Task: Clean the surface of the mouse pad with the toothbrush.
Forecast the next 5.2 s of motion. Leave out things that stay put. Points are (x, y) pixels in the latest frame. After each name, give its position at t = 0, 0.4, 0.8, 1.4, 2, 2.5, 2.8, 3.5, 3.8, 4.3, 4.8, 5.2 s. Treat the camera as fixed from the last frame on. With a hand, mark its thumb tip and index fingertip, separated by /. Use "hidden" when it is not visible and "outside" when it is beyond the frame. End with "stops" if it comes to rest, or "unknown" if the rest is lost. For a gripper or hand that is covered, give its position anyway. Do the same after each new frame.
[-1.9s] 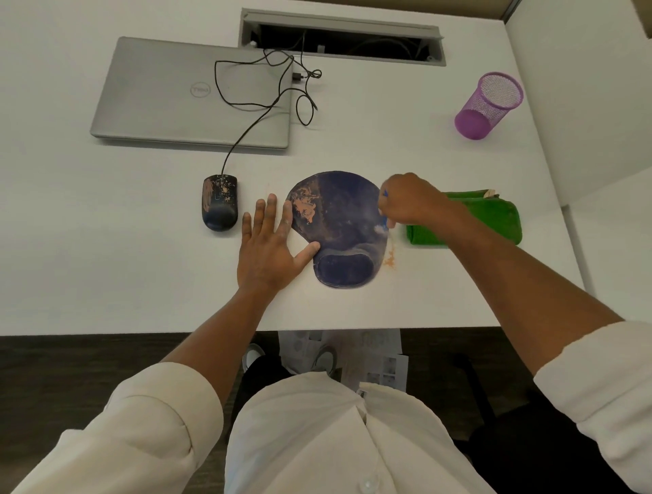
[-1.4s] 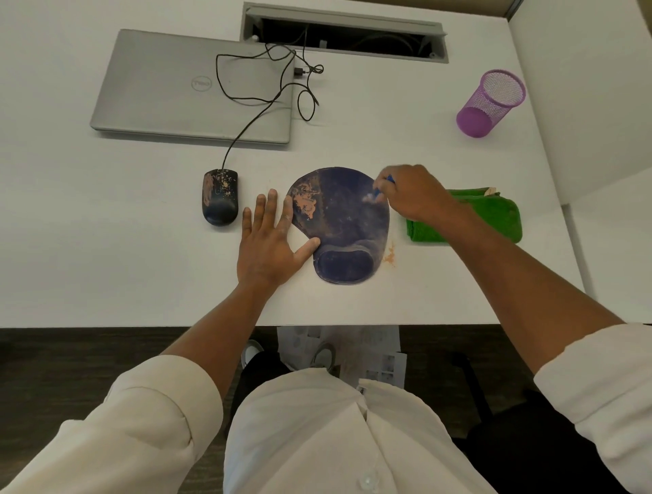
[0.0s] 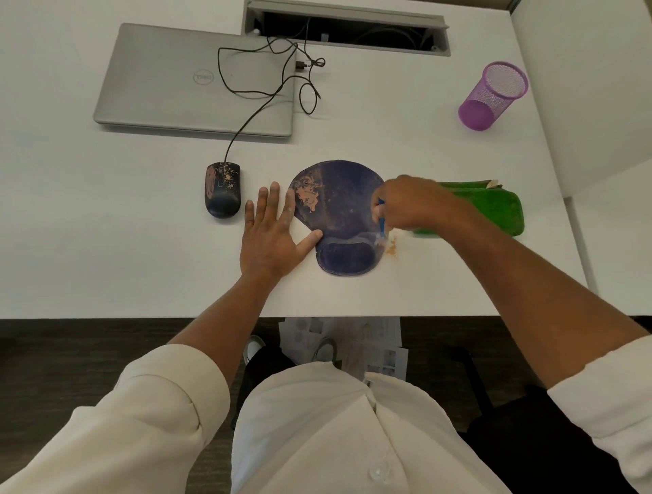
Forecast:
blue toothbrush: (382, 224) (366, 190) (364, 187) (389, 214) (378, 210) (391, 224) (388, 224) (389, 223) (393, 238) (396, 240) (402, 209) (391, 192)
right hand: (376, 211)/(368, 219) (372, 185)/(362, 190) (364, 190)/(360, 191) (386, 206)/(382, 215) (389, 203)/(384, 211) (397, 211)/(393, 220) (395, 211)/(391, 220) (397, 211)/(387, 223) (402, 222)/(392, 234) (407, 226)/(397, 236) (406, 201)/(397, 208) (401, 180)/(392, 187)

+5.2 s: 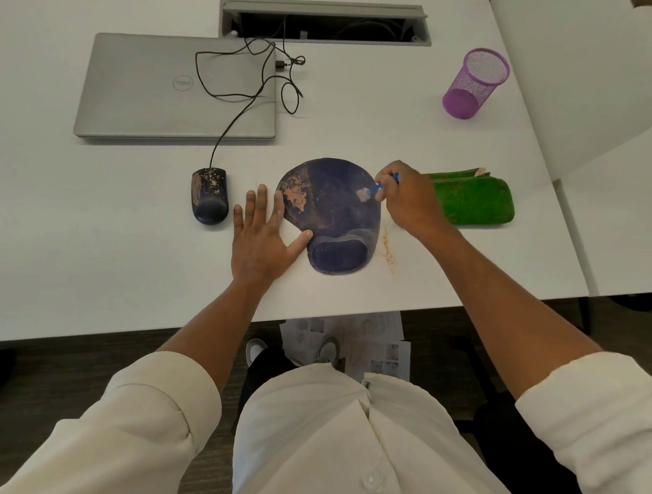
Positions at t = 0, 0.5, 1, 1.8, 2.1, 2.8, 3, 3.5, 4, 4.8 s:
blue toothbrush: (378, 187) (379, 171) (367, 163) (332, 162) (337, 189) (367, 196) (378, 205) (373, 218) (381, 219) (372, 232)
right hand: (387, 175)/(379, 182) (384, 164)/(375, 176) (374, 153)/(366, 161) (338, 153)/(332, 162) (337, 175)/(334, 188) (373, 196)/(372, 201) (381, 193)/(376, 202) (380, 209)/(374, 219) (388, 207)/(380, 216) (376, 232)/(374, 230)

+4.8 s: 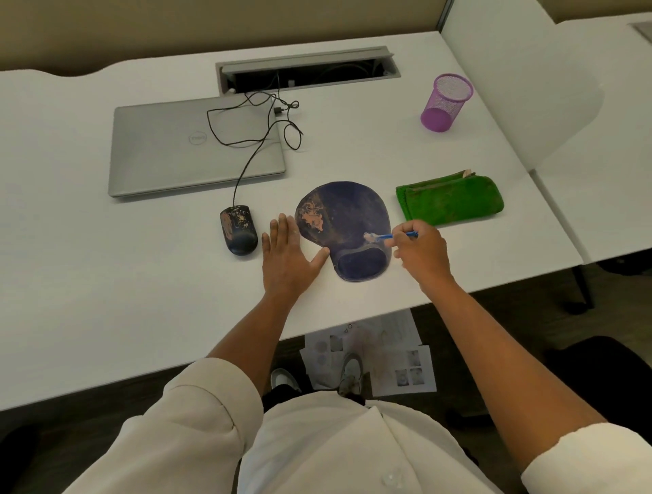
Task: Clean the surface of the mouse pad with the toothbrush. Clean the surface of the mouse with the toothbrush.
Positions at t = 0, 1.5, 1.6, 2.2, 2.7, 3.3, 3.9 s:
blue toothbrush: (390, 236) (244, 179) (240, 180) (250, 199) (243, 188) (228, 180) (230, 183)
left hand: (323, 247)/(287, 216) (261, 236)/(205, 233) (259, 235)/(205, 234) (256, 235)/(206, 233) stops
right hand: (394, 236)/(392, 235) (245, 171)/(248, 176) (241, 173)/(242, 176) (253, 182)/(258, 187) (245, 175)/(249, 179) (228, 169)/(228, 171) (226, 166)/(227, 171)

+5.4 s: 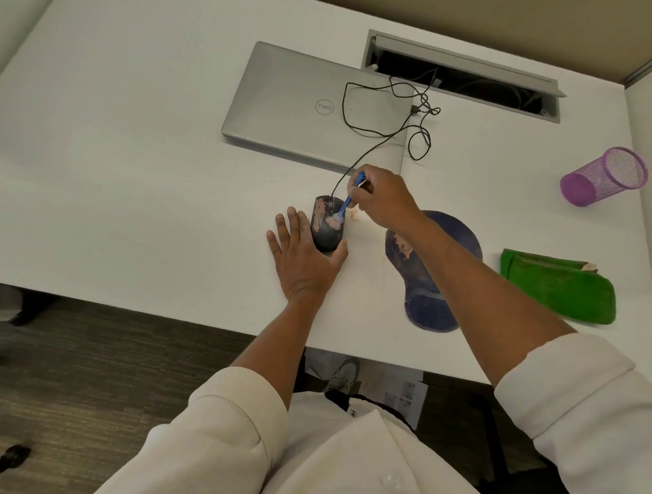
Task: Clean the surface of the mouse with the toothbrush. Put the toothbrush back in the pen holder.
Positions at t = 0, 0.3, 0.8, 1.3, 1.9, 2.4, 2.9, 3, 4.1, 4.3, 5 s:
blue toothbrush: (348, 200) (346, 222) (371, 196) (351, 191) (355, 184) (348, 218) (373, 220) (375, 222) (391, 262) (405, 262) (515, 233)
left hand: (342, 239)/(295, 213) (343, 239)/(296, 213) (341, 240)/(295, 212) (341, 240)/(296, 212) (341, 240)/(296, 212) (337, 239)/(292, 212) (335, 238)/(289, 209) (334, 239)/(289, 209) (366, 278)/(358, 235) (396, 284)/(400, 257) (513, 236)/(519, 223)
right hand: (358, 183)/(357, 186) (352, 210)/(351, 212) (374, 189)/(373, 188) (357, 179)/(354, 180) (361, 171)/(360, 176) (358, 199)/(357, 203) (385, 209)/(381, 212) (387, 213)/(383, 216) (406, 253)/(402, 260) (403, 263)/(400, 264) (541, 228)/(536, 232)

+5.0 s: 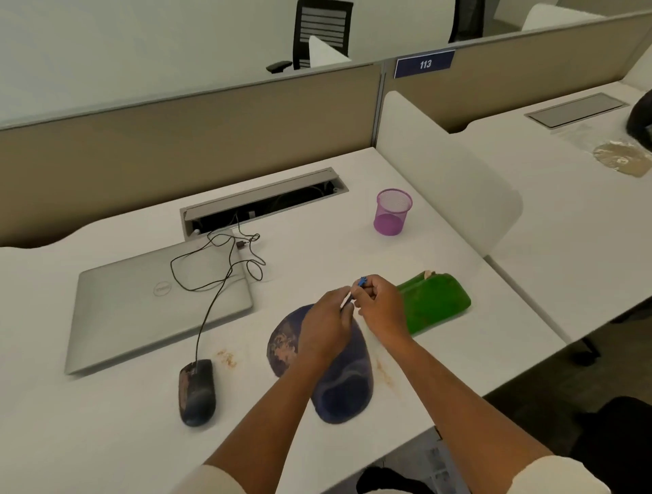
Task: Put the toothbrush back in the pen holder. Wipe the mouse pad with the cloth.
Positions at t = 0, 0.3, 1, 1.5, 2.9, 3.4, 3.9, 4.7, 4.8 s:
blue toothbrush: (354, 291) (393, 233) (394, 199) (388, 201) stops
green cloth: (430, 301) (430, 301) (430, 301) (430, 301) (416, 302) (418, 290) (397, 300) (401, 304) (400, 305)
left hand: (349, 298)/(349, 284) (364, 263)/(354, 247) (362, 262)/(347, 240) (362, 262)/(347, 240) (415, 336)/(400, 299) (410, 333)/(397, 300) (399, 338)/(390, 309) (392, 343)/(392, 308) (392, 343)/(392, 307)
right hand: (359, 282)/(359, 286) (401, 221)/(401, 224) (398, 190)/(397, 189) (404, 186)/(402, 182) (431, 298)/(453, 291) (437, 280)/(447, 272) (396, 323)/(399, 305) (399, 316)/(419, 313) (399, 315)/(418, 313)

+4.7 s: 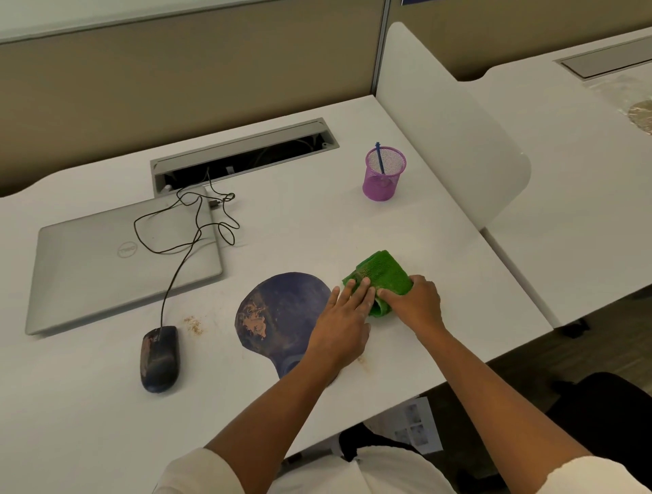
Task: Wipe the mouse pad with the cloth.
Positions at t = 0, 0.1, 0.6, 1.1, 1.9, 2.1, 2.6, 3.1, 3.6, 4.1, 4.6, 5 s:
green cloth: (380, 279) (379, 280) (370, 253) (298, 297) (287, 326) (285, 326) (276, 310) (271, 325) (266, 307) (259, 287) (268, 313) (258, 328)
left hand: (367, 319)/(370, 282) (366, 320)/(370, 282) (309, 333)/(284, 295) (298, 375)/(245, 339) (291, 370)/(239, 342) (292, 371)/(240, 341) (296, 384)/(237, 341) (289, 376)/(240, 340) stops
right hand: (377, 291)/(401, 288) (378, 290)/(399, 289) (368, 263)/(383, 240) (303, 330)/(299, 297) (277, 352)/(273, 323) (278, 343)/(273, 324) (276, 323)/(270, 303) (271, 341)/(268, 323) (270, 314)/(261, 302) (264, 295)/(255, 287) (270, 324)/(256, 315) (263, 337)/(251, 330)

